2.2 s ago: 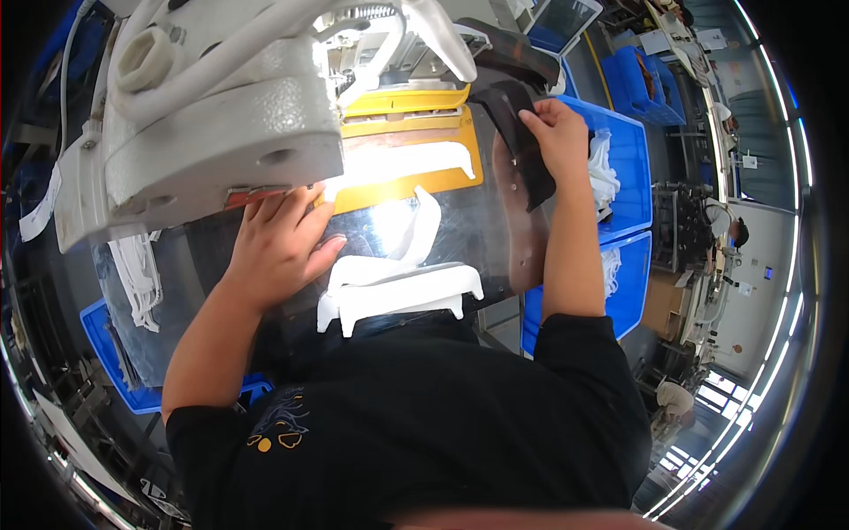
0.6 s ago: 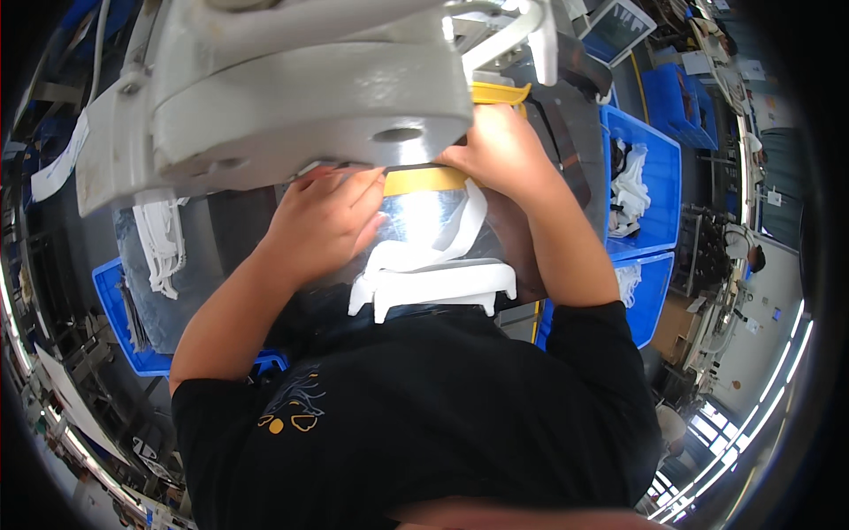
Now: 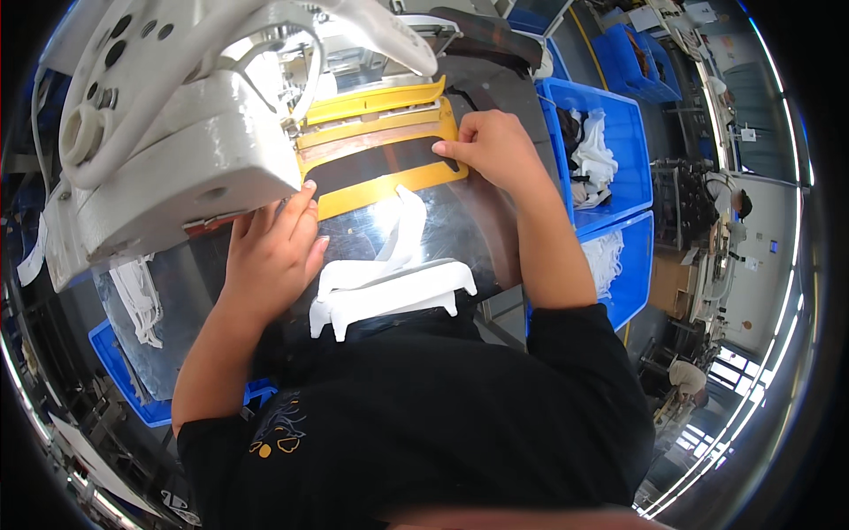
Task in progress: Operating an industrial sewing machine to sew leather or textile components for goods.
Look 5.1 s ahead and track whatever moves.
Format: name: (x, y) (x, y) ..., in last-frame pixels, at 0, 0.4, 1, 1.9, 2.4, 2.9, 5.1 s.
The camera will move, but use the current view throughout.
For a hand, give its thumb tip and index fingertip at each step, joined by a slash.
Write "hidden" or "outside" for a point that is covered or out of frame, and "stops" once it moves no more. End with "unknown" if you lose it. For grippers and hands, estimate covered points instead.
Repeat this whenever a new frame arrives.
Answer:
left hand: (315, 241)/(307, 212) (317, 242)/(309, 213) (321, 249)/(312, 220) (342, 247)/(326, 230) (346, 249)/(332, 229) (344, 245)/(327, 227) (333, 245)/(324, 218)
right hand: (439, 149)/(469, 154) (453, 159)/(468, 153) (470, 96)/(465, 122) unknown

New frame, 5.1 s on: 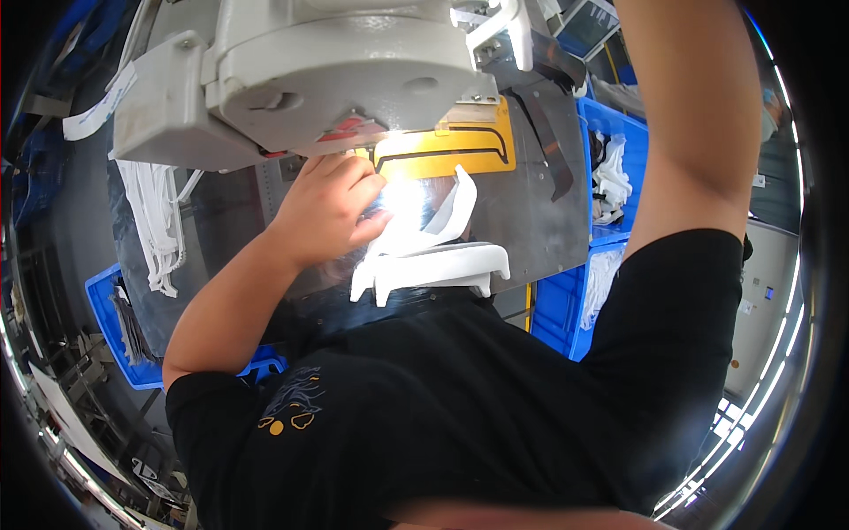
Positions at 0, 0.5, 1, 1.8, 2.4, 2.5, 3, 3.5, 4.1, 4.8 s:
yellow hinged sewing template: (440, 144) (440, 144) (440, 144) (438, 145) (415, 140) (400, 138) (367, 145) (372, 135) (367, 140) (362, 150)
white curved lining piece: (444, 227) (444, 227) (444, 227) (444, 227) (444, 227) (444, 227) (412, 242) (421, 240) (433, 244) (433, 244)
left hand: (382, 214)/(379, 186) (380, 214)/(377, 186) (378, 217)/(375, 187) (381, 215)/(387, 172) (381, 216)/(382, 171) (379, 215)/(379, 170) (368, 223)/(366, 173) (368, 220)/(369, 170) (377, 224)/(373, 171) (372, 232)/(364, 171)

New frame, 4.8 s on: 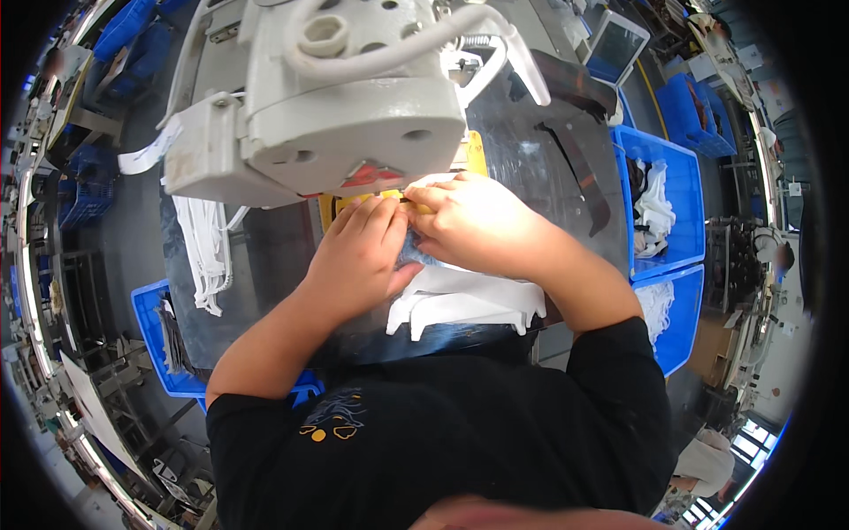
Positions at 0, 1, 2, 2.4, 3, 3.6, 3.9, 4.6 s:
yellow hinged sewing template: (401, 189) (450, 169) (451, 150) (444, 149) (423, 152) (392, 162) (380, 164) (329, 189)
left hand: (410, 268)/(402, 210) (414, 268)/(406, 220) (400, 244)/(380, 194) (398, 243)/(378, 194) (393, 242)/(374, 192) (385, 249)/(368, 191) (383, 248)/(367, 190) (371, 251)/(350, 188)
right hand: (432, 243)/(420, 220) (465, 221)/(452, 197) (450, 195)/(445, 180) (449, 205)/(442, 186) (434, 212)/(419, 191) (440, 205)/(427, 198) (435, 210)/(421, 195) (421, 227)/(404, 202)

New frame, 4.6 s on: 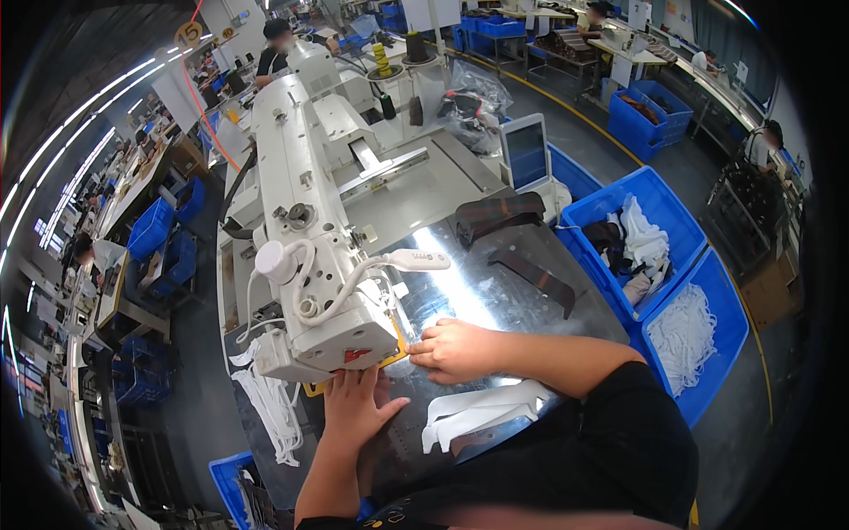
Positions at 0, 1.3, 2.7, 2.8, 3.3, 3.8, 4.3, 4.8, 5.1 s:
yellow hinged sewing template: (361, 367) (356, 371) (383, 365) (382, 364) (398, 357) (452, 331) stops
left hand: (405, 403)/(375, 362) (408, 406)/(371, 360) (444, 419)/(417, 374) (443, 418)/(415, 374) (438, 409)/(423, 371) (438, 407)/(423, 373) (429, 400)/(414, 370) (430, 398)/(412, 373) (385, 372)/(380, 379)
right hand: (435, 374)/(417, 360) (440, 375)/(418, 360) (438, 369)/(430, 358) (434, 369)/(431, 359) (436, 357)/(436, 350) (488, 321)/(486, 317) (490, 295)/(484, 289) (492, 324)/(494, 311) (487, 322)/(488, 308)

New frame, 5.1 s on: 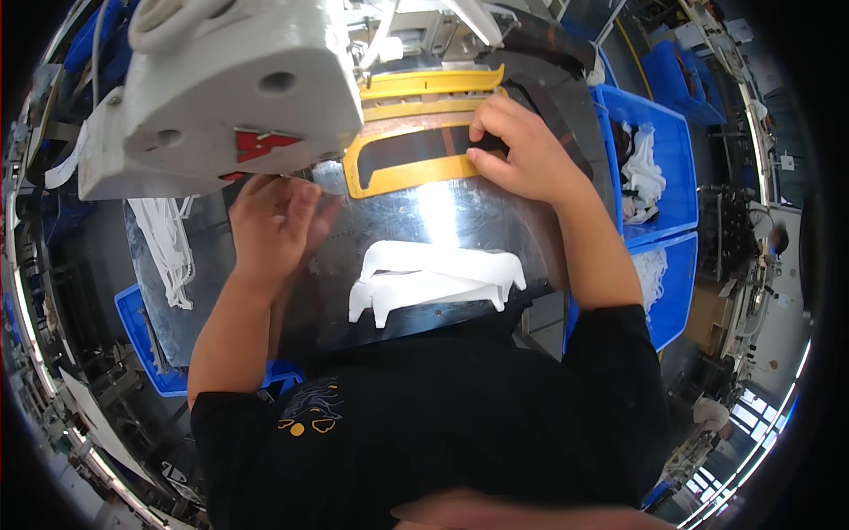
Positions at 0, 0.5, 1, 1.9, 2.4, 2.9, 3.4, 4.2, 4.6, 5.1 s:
left hand: (317, 185)/(307, 193) (329, 198)/(319, 203) (343, 230)/(337, 216) (345, 256)/(335, 200) (365, 238)/(357, 195) (371, 229)/(359, 195) (367, 223)/(359, 194) (407, 262)/(464, 251) (394, 233)/(402, 227) (370, 230)/(377, 222)
right hand: (478, 156)/(486, 138) (474, 150)/(474, 134) (518, 96)/(519, 90) (501, 154)/(510, 137) (501, 131)/(507, 127) (422, 121)/(417, 87) (370, 26)/(382, 3) (427, 235)/(418, 235) (519, 249)/(514, 253) (607, 139)/(605, 134)

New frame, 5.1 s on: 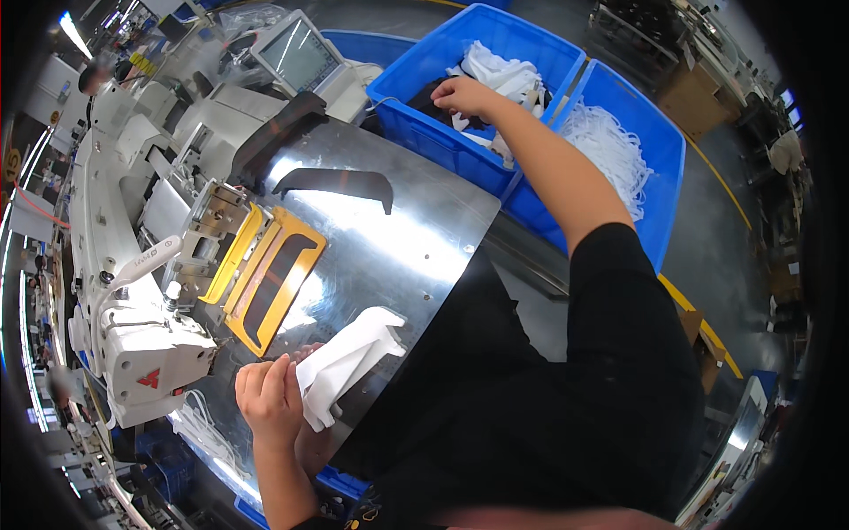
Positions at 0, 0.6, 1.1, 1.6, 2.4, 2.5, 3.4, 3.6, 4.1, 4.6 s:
thread snips on a cord: hidden hidden hidden (274, 229) (296, 304) (291, 307) hidden hidden hidden hidden
left hand: (288, 367)/(284, 360) (294, 365)/(289, 360) (293, 361)/(285, 361) (291, 360)/(285, 359) (291, 361)/(283, 357) (292, 362)/(283, 357) (290, 376)/(282, 365) (295, 377)/(283, 365) (337, 393)/(331, 382) (335, 393)/(328, 384)
right hand: (433, 103)/(432, 101) (478, 117)/(483, 123) outside (191, 28)/(190, 53) (321, 298)/(308, 293) (314, 304)/(297, 297) (325, 335)/(309, 325) (315, 364)/(301, 354) (224, 362)/(225, 357) (192, 334)/(207, 332)

